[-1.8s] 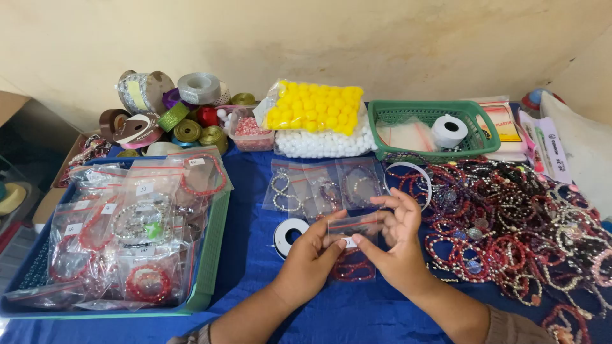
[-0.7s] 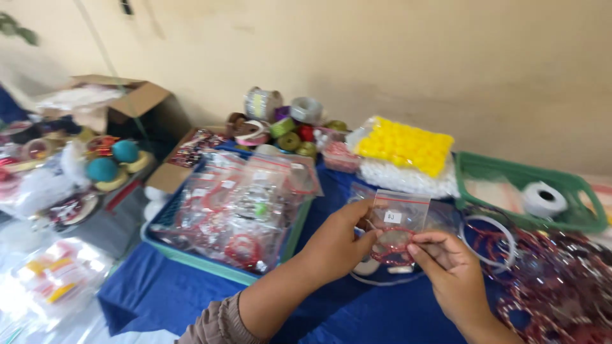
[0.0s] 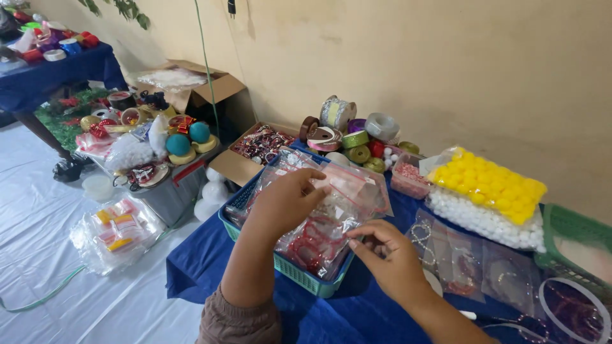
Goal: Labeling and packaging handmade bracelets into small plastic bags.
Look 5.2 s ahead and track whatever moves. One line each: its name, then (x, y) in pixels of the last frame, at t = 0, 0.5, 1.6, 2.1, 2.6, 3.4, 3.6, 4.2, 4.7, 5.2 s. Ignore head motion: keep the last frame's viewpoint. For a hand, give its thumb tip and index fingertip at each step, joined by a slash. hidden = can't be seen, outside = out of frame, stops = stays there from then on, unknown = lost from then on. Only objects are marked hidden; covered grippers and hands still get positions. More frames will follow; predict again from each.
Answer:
zip bag with red bead bracelet: (316, 241) (328, 244) stops
black marker with white cap: (481, 317) (481, 317) (510, 320) (504, 300) (587, 342) (550, 340) (535, 343) (556, 330) (549, 333) (544, 333)
left hand: (327, 191)/(320, 178) (369, 194)/(366, 179) (477, 339)/(478, 323) (478, 327)/(473, 323) (484, 321)/(485, 315) (488, 324)/(479, 318) (483, 327)/(473, 322) stops
right hand: (353, 245)/(351, 238) (386, 260)/(386, 254) (524, 323)/(519, 312) (525, 323)/(520, 308) (555, 321)/(546, 305) (506, 328)/(516, 315) (493, 331)/(502, 316) (522, 315)/(507, 300) (501, 326)/(503, 329) (498, 327)/(500, 328)

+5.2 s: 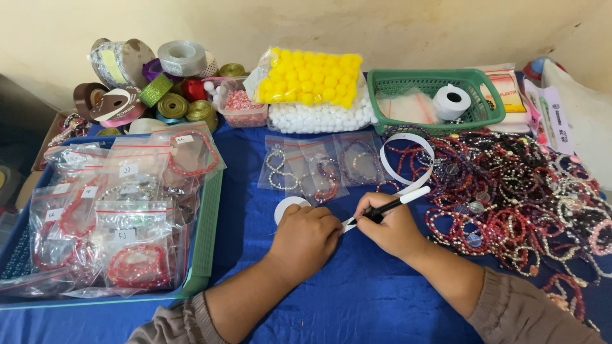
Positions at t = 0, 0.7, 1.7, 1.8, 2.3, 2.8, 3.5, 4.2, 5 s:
black marker with white cap: (389, 205) (392, 203) (403, 209) (396, 208) (345, 197) stops
left hand: (341, 232)/(333, 234) (340, 233)/(333, 235) (341, 232)/(339, 225) (343, 237)/(339, 227) (342, 237)/(336, 234) (344, 234)/(338, 233) (342, 228)/(342, 224) (342, 229)/(345, 224) (338, 231)/(346, 219)
right hand: (359, 218)/(361, 218) (361, 214)/(363, 216) (370, 192)/(368, 182) (375, 188)/(370, 173) (381, 195)/(378, 186) (362, 207)/(358, 196) (350, 233)/(350, 210) (347, 233)/(349, 207) (355, 223)/(354, 201)

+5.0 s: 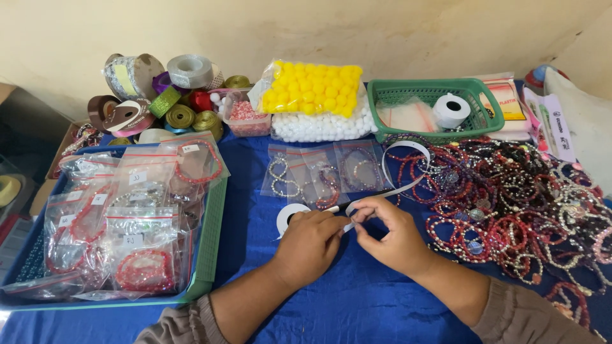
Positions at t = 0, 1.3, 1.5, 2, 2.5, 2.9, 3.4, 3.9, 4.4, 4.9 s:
zip bag with purple bead bracelet: (360, 166) (360, 166) (360, 166) (360, 166) (362, 172) (353, 163) (343, 204) (337, 216) (341, 213) (344, 213)
small white sticker marked FH: (349, 226) (358, 223) (366, 202) (379, 151) (379, 154) (381, 158) (355, 197) (342, 217) (342, 213) (345, 213)
left hand: (340, 234)/(347, 223) (353, 230)/(350, 219) (358, 218)/(357, 196) (365, 176)/(334, 165) (354, 172)/(343, 165) (348, 157)/(341, 144) (328, 194)/(341, 188) (327, 211)/(343, 200) (330, 215)/(341, 198) (336, 222)/(346, 200)
right hand: (356, 227)/(355, 206) (361, 227)/(363, 199) (373, 203)/(380, 175) (386, 155)/(396, 135) (386, 155)/(392, 137) (391, 159)/(397, 140) (368, 195)/(371, 176) (356, 216)/(359, 195) (352, 214)/(358, 193) (350, 216)/(358, 194)

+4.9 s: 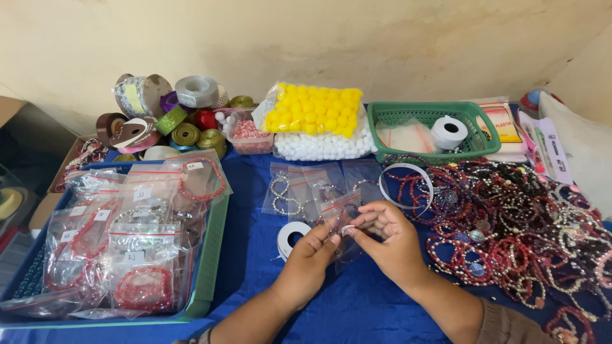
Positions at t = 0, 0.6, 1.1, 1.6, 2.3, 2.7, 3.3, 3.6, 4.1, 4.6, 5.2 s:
zip bag with purple bead bracelet: (346, 230) (345, 229) (330, 227) (329, 218) (199, 187) (125, 189) (145, 198) stops
black marker with white cap: (348, 223) (348, 223) (348, 223) (348, 223) hidden hidden hidden hidden (360, 220) (356, 217) (381, 192)
small white sticker marked FH: (347, 229) (346, 228) (333, 222) (333, 211) (221, 170) (146, 176) (144, 185) stops
left hand: (338, 238)/(348, 216) (334, 235)/(344, 215) (314, 224)/(326, 210) (316, 229)/(314, 210) (170, 207)/(170, 184) (93, 202)/(97, 188) (129, 190)/(114, 174) (259, 213)/(256, 194) (343, 250)/(339, 236) (345, 249)/(341, 246) (345, 242)/(340, 244)
right hand: (352, 232)/(360, 211) (354, 228)/(369, 203) (355, 233)/(363, 220) (357, 233)/(353, 218) (250, 196)/(240, 176) (165, 196)/(152, 179) (200, 201)/(191, 186) (283, 212)/(271, 198) (370, 224)/(367, 215) (373, 221)/(365, 207) (383, 200)/(385, 188)

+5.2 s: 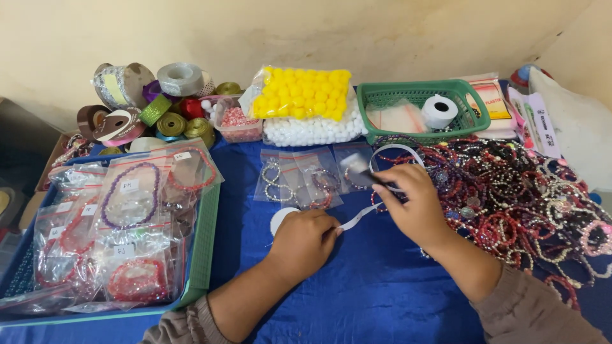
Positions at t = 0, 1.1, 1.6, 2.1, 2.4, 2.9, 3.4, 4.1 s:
black marker with white cap: (375, 179) (387, 218) (377, 222) (397, 200) (394, 199) (395, 219) (406, 222) (384, 198)
right hand: (377, 187)/(378, 175) (364, 219)/(361, 204) (361, 213)/(356, 204) (368, 201)/(358, 193) (360, 210)/(356, 211) (368, 200)/(365, 193) (391, 209)/(381, 190) (344, 217)/(359, 214)

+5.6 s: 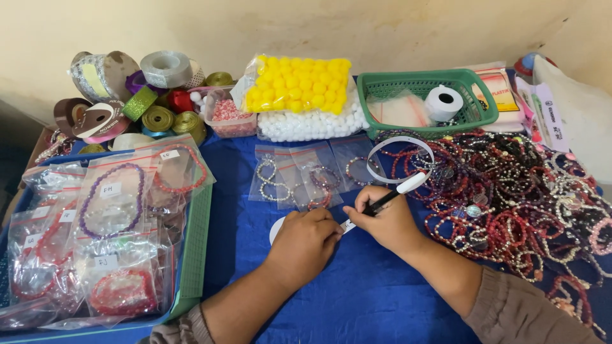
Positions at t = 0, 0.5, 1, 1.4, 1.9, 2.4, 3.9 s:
black marker with white cap: (387, 199) (390, 197) (348, 189) (346, 205) (341, 215) stops
right hand: (345, 210)/(363, 213) (347, 209)/(364, 212) (364, 201)/(365, 187) (370, 205)/(352, 188) (367, 214)/(354, 202) (346, 242)/(346, 220) (349, 234)/(352, 201)

